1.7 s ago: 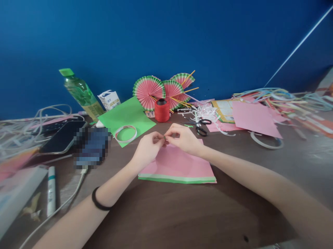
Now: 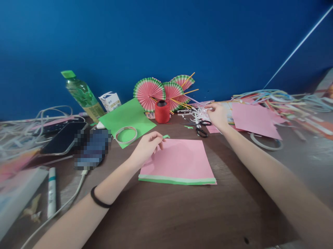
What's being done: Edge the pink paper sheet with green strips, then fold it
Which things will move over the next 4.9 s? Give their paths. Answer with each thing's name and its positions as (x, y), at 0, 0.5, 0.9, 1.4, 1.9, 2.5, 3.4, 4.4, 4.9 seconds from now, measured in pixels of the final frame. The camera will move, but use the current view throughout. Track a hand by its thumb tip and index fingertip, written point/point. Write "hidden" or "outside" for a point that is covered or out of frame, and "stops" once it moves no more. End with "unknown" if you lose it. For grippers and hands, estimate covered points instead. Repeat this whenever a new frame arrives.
green paper strip: (166, 137) (169, 140) (169, 141) (169, 144) (167, 145) (169, 145) (169, 145) (168, 145) (167, 136)
left hand: (163, 139)/(163, 144) (166, 142)/(167, 146) (165, 142)/(166, 148) (161, 145)/(161, 149) (162, 145)/(164, 142) (165, 145)/(167, 148) (167, 144)/(167, 148) (164, 144)/(166, 147) (144, 133)/(144, 137)
right hand: (210, 111)/(204, 109) (176, 132)/(171, 135) (175, 142)/(175, 142) (177, 142)/(174, 145) (172, 147)/(171, 149) (172, 147)/(169, 149) (173, 147)/(170, 149) (173, 146)/(168, 148) (175, 136)/(173, 138)

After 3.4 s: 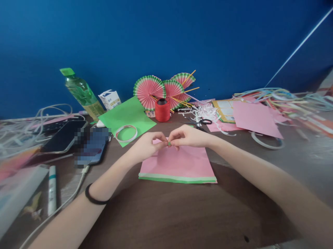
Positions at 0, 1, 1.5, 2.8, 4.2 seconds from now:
green paper strip: (169, 144) (168, 144) (167, 134) (166, 137) (167, 139)
left hand: (167, 143)/(167, 147) (164, 143)/(166, 146) (144, 132)/(143, 135) (161, 136)/(163, 138) (162, 138)/(164, 141)
right hand: (173, 145)/(170, 147) (173, 144)/(168, 146) (175, 135)/(173, 137) (173, 138)/(167, 139) (172, 141)/(168, 144)

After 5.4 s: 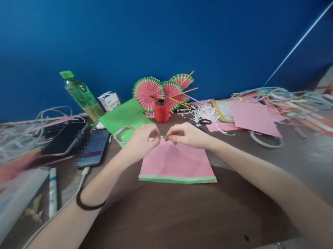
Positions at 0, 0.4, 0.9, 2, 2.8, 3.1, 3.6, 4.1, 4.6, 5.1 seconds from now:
green paper strip: (166, 138) (164, 128) (175, 125) (166, 134) (171, 142) (167, 147) (169, 147) stops
left hand: (159, 137)/(159, 140) (139, 130)/(137, 134) (118, 131)/(118, 131) (152, 134)/(156, 130) (164, 138)/(163, 143) (165, 141)/(165, 147) stops
right hand: (171, 139)/(168, 142) (180, 130)/(178, 133) (185, 126)/(181, 128) (182, 131)/(175, 133) (173, 131)/(172, 136) (173, 143)/(171, 147) stops

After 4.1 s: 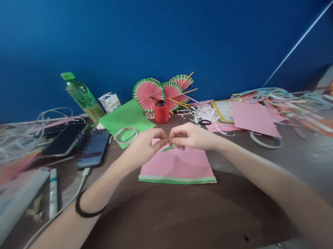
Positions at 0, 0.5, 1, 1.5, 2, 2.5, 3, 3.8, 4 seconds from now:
green paper strip: (169, 148) (170, 147) (170, 148) (171, 148) (172, 148) (174, 145) (180, 142) (167, 141) (166, 143)
left hand: (166, 140)/(166, 145) (163, 141)/(166, 144) (165, 141)/(166, 146) (165, 140)/(167, 145) (164, 143)/(165, 145) (153, 135)/(155, 139) (126, 132)/(126, 135) (165, 139)/(165, 148) (165, 141)/(164, 147)
right hand: (173, 142)/(172, 147) (173, 142)/(171, 146) (174, 143)/(172, 147) (174, 142)/(172, 146) (173, 142)/(172, 146) (175, 137)/(174, 140) (178, 135)/(171, 136) (174, 142)/(167, 142) (173, 143)/(167, 141)

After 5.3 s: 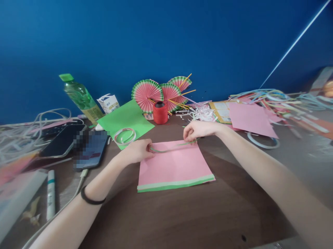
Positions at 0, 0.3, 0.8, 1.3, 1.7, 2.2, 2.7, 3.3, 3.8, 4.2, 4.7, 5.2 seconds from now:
green paper strip: (171, 149) (169, 145) (166, 143) (165, 141) (165, 142) stops
left hand: (153, 155)/(148, 152) (152, 143)/(147, 149) (148, 145)/(143, 149) (147, 143)/(142, 148) (144, 143)/(140, 148) (143, 144)/(139, 149) (143, 144)/(139, 149) (144, 145)/(140, 149) (144, 145)/(140, 150) (144, 145)/(140, 149) (145, 145)/(140, 150) (144, 145)/(137, 150)
right hand: (187, 142)/(187, 142) (187, 141)/(185, 140) (185, 141)/(186, 141) (185, 138)/(185, 139) (185, 138)/(184, 140) (178, 138)/(185, 140) stops

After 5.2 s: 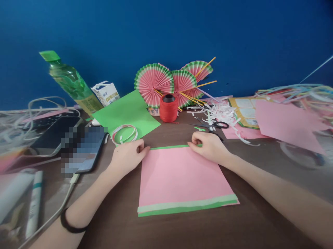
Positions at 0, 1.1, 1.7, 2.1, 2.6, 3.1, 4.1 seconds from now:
green paper strip: (170, 147) (178, 146) stops
left hand: (147, 148)/(138, 154) (166, 164)/(170, 146) unknown
right hand: (191, 144)/(198, 146) (191, 143)/(198, 145) (193, 142)/(198, 144) (195, 142)/(200, 144) (199, 141)/(205, 144) (207, 143)/(212, 145) (193, 154)/(184, 145)

